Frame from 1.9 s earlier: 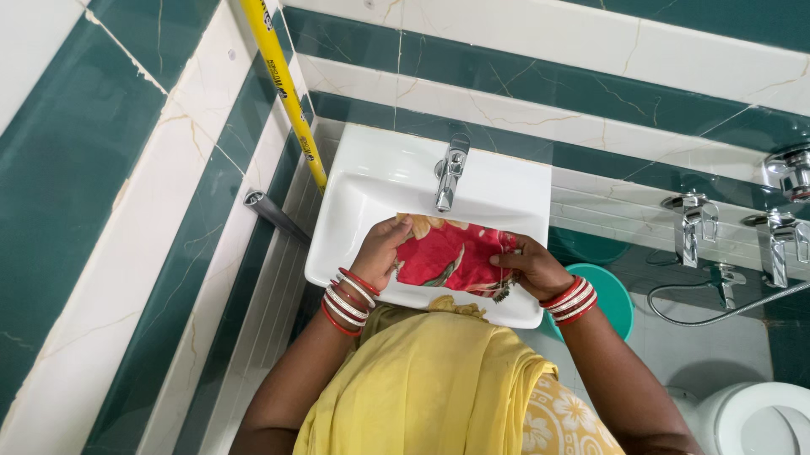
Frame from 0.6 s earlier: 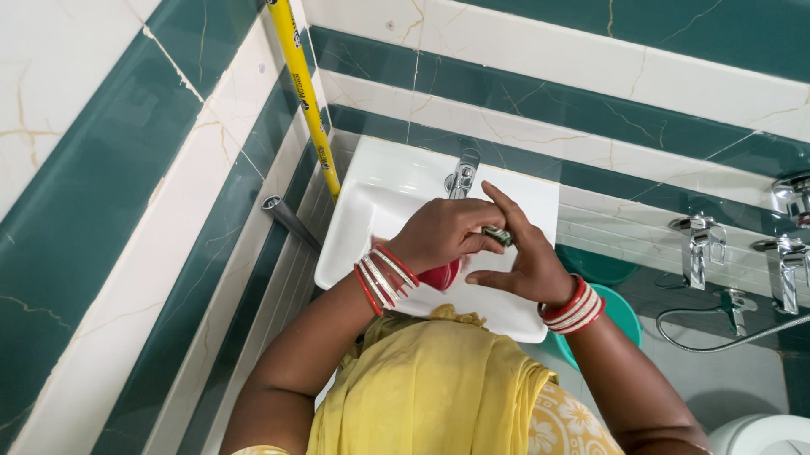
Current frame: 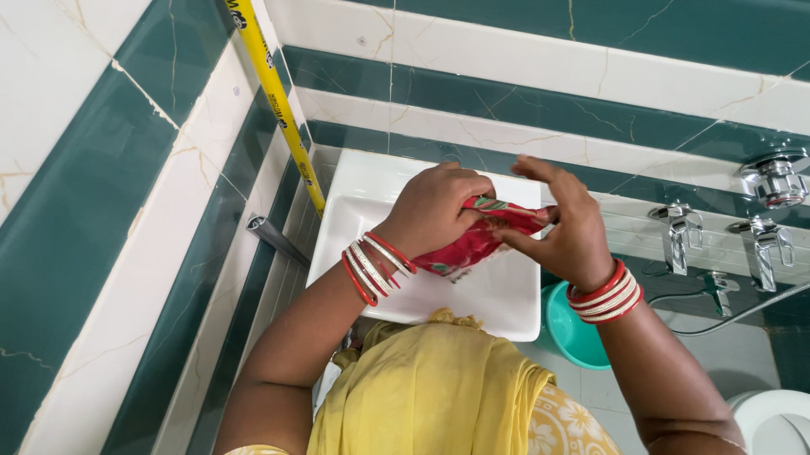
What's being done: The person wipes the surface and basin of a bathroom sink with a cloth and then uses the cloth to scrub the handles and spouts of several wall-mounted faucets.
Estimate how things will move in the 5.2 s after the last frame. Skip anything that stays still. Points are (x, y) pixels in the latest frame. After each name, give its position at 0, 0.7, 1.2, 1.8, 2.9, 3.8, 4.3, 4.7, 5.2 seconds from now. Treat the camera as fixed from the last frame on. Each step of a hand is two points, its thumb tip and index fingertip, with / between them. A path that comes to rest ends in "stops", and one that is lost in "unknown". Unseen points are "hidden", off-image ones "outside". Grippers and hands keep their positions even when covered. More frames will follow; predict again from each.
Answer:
red floral cloth: (481, 234) (645, 212) (551, 180) (490, 232) (511, 263) (473, 268) (427, 259) (405, 244) (428, 236)
left hand: (476, 211)/(481, 201) (412, 172)/(499, 189) (432, 210)/(528, 237) (418, 191)/(504, 192) (474, 267)/(474, 240) (429, 256)/(427, 253) (368, 262)/(358, 245) (361, 259)/(341, 234) (359, 257)/(331, 227)
right hand: (505, 232)/(525, 166) (678, 144)/(671, 120) (595, 22)/(632, 9) (494, 309)/(477, 291) (556, 275)/(543, 234) (543, 249)/(514, 242) (468, 270)/(467, 233) (416, 275)/(400, 243) (424, 264)/(429, 233)

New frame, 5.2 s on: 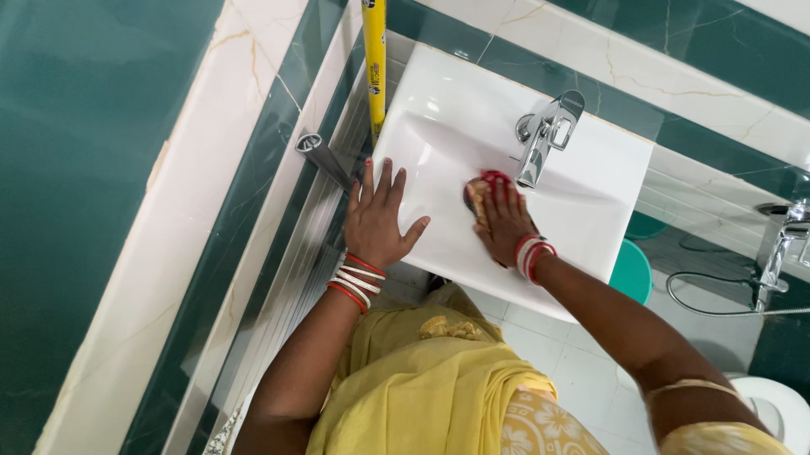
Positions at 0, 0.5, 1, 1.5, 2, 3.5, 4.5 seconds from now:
red floral cloth: (489, 195) (408, 153) (498, 246) (462, 236) (406, 204) (491, 237) (414, 162)
left hand: (426, 217)/(398, 169) (429, 223)/(395, 171) (419, 221)/(396, 165) (393, 205)/(399, 160) (406, 207)/(407, 160) (435, 227)/(413, 189) (395, 219)/(376, 167)
right hand: (476, 226)/(489, 190) (393, 192)/(406, 153) (491, 274)/(488, 241) (467, 276)/(459, 232) (392, 253)/(391, 220) (498, 265)/(487, 238) (399, 217)/(404, 165)

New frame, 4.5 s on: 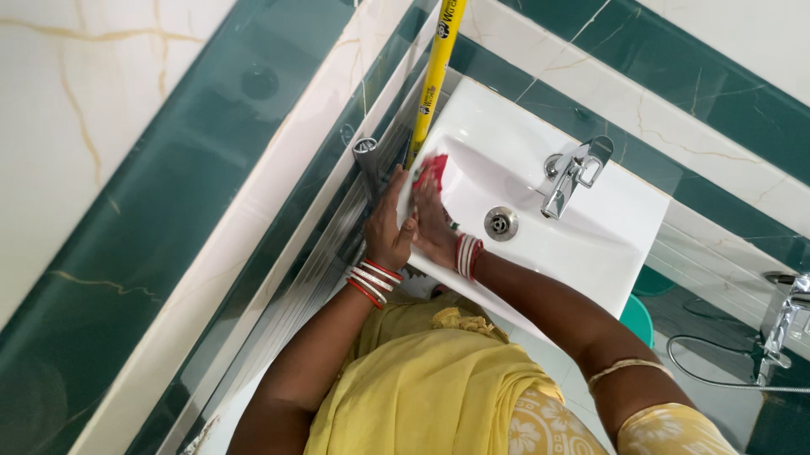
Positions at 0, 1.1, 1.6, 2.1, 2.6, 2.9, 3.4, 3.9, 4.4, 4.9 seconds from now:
red floral cloth: (432, 177) (426, 241) (425, 208) (428, 137) (517, 155) (468, 126) (457, 120) (576, 224) (574, 207) (574, 208)
left hand: (411, 219)/(399, 171) (405, 216)/(396, 174) (405, 219)/(395, 176) (403, 224)/(394, 181) (407, 227)/(396, 190) (409, 227)/(405, 204) (412, 227)/(405, 208) (380, 282)/(379, 287) (434, 298)/(437, 308) (428, 291)/(432, 301)
right hand: (410, 225)/(421, 179) (441, 291)/(426, 253) (420, 248)/(410, 219) (393, 183)/(420, 139) (452, 163)/(511, 150) (435, 153)/(457, 114) (422, 147)/(444, 108) (543, 254)/(569, 217) (536, 228)/(568, 193) (523, 234)/(567, 201)

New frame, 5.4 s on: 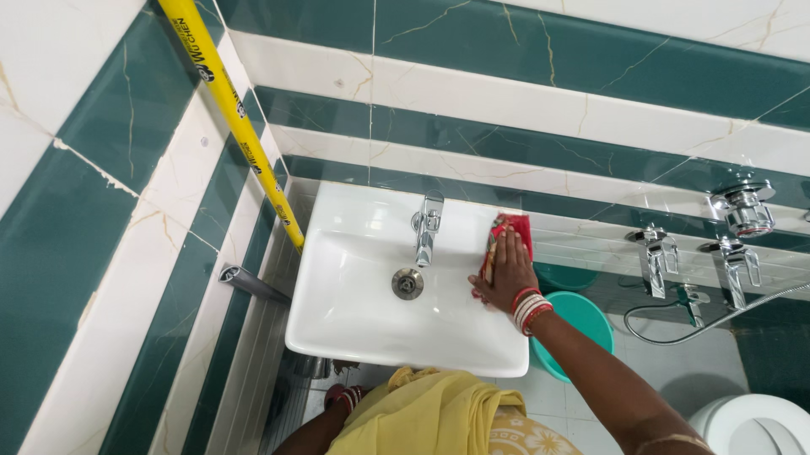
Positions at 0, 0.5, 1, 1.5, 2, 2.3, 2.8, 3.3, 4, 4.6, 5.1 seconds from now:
red floral cloth: (509, 241) (508, 229) (514, 237) (508, 259) (518, 286) (509, 239) (421, 324) (458, 269) (443, 267) (332, 261) (435, 264)
left hand: (367, 368)/(377, 375) (359, 370)/(372, 377) (342, 378)/(354, 382) (328, 444)/(331, 453) (321, 454)/outside (325, 442)/(320, 438) (333, 318)/(302, 300) (337, 291)/(302, 270) (326, 286)/(301, 271) (318, 283)/(301, 269) (315, 281)/(299, 269)
right hand: (470, 277)/(505, 231) (477, 260)/(503, 215) (502, 256)/(509, 230) (500, 282)/(508, 253) (511, 306)/(520, 272) (503, 265)/(509, 230) (424, 338)/(409, 320) (440, 302)/(446, 264) (437, 308)/(435, 267) (333, 313)/(326, 269) (426, 307)/(425, 268)

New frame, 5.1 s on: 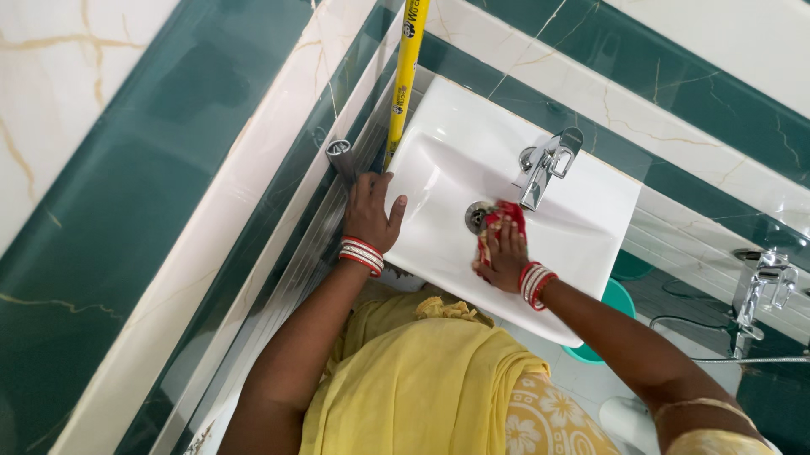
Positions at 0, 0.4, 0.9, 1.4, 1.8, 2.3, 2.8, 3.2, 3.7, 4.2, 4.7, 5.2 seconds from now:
red floral cloth: (502, 225) (413, 202) (459, 234) (456, 261) (400, 215) (448, 255) (486, 272) (415, 234) (530, 237) (446, 192) (470, 202) (570, 219)
left hand: (404, 194)/(389, 173) (403, 193)/(389, 172) (399, 193)/(384, 174) (391, 192)/(380, 173) (389, 187)/(381, 170) (380, 187)/(376, 167) (390, 197)/(379, 172) (400, 201)/(383, 177) (397, 200)/(380, 180) stops
right hand: (474, 262)/(489, 224) (401, 251)/(401, 210) (451, 270)/(445, 245) (465, 313)/(453, 261) (389, 257)/(383, 222) (448, 296)/(442, 255) (488, 313)/(483, 273) (409, 272)/(405, 240) (494, 273)/(510, 241) (433, 233)/(440, 197) (456, 236)/(465, 203) (535, 248)/(573, 215)

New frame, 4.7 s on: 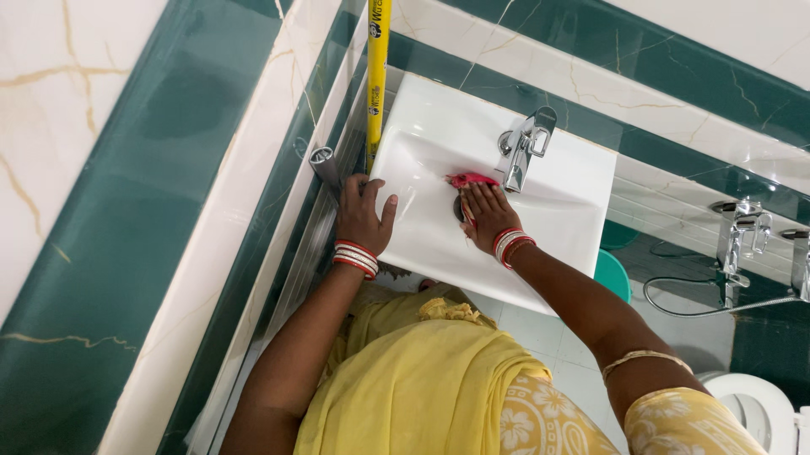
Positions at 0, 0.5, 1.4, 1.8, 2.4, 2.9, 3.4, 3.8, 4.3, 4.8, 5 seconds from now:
red floral cloth: (471, 188) (574, 192) (540, 154) (587, 172) (575, 166) (598, 176) (607, 188) (546, 155) (555, 153) (605, 168) (547, 147)
left hand: (394, 196)/(379, 183) (393, 198)/(381, 185) (389, 196)/(381, 187) (388, 196)/(380, 188) (389, 196)/(381, 188) (387, 197)/(383, 190) (392, 196)/(390, 191) stops
right hand: (462, 224)/(466, 190) (543, 226)/(577, 188) (504, 187)/(535, 152) (558, 182)/(591, 157) (544, 182)/(577, 153) (553, 196)/(593, 166) (583, 214)/(601, 173) (528, 186)/(532, 142) (542, 188)/(550, 142) (567, 195)/(600, 157) (521, 181)/(533, 137)

